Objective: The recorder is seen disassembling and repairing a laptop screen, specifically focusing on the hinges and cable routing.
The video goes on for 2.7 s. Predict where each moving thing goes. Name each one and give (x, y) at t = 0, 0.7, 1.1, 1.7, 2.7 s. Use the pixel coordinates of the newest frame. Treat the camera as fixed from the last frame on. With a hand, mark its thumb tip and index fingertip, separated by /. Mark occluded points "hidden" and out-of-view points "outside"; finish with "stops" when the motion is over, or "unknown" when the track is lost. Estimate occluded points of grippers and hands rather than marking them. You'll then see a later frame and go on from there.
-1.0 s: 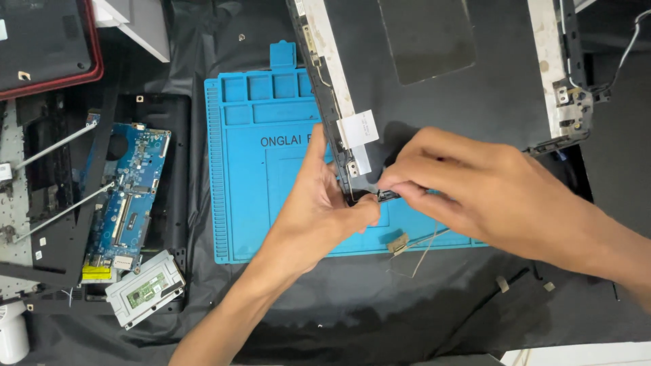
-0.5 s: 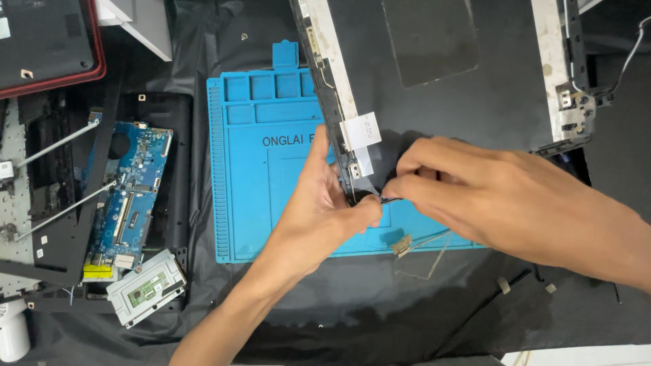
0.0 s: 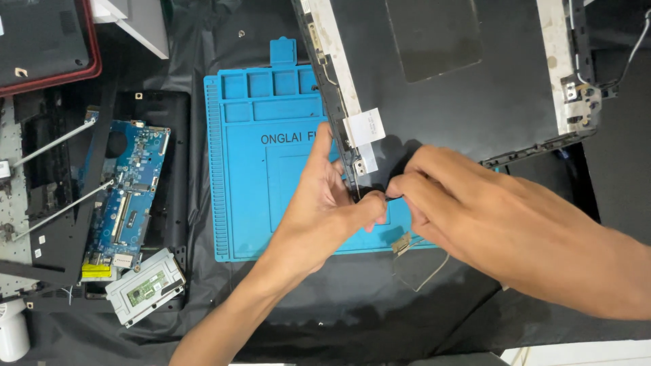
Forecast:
black laptop screen back cover: (448, 81) (456, 87) (460, 89) (464, 79) (466, 88)
left hand: (384, 203)/(357, 118) (373, 201)/(366, 122) (365, 199)/(366, 122) (379, 207)/(363, 219) (370, 211)/(379, 218)
right hand: (424, 232)/(411, 193) (452, 226)/(419, 193) (447, 217)/(415, 197) (432, 217)/(414, 195) (431, 233)/(421, 206)

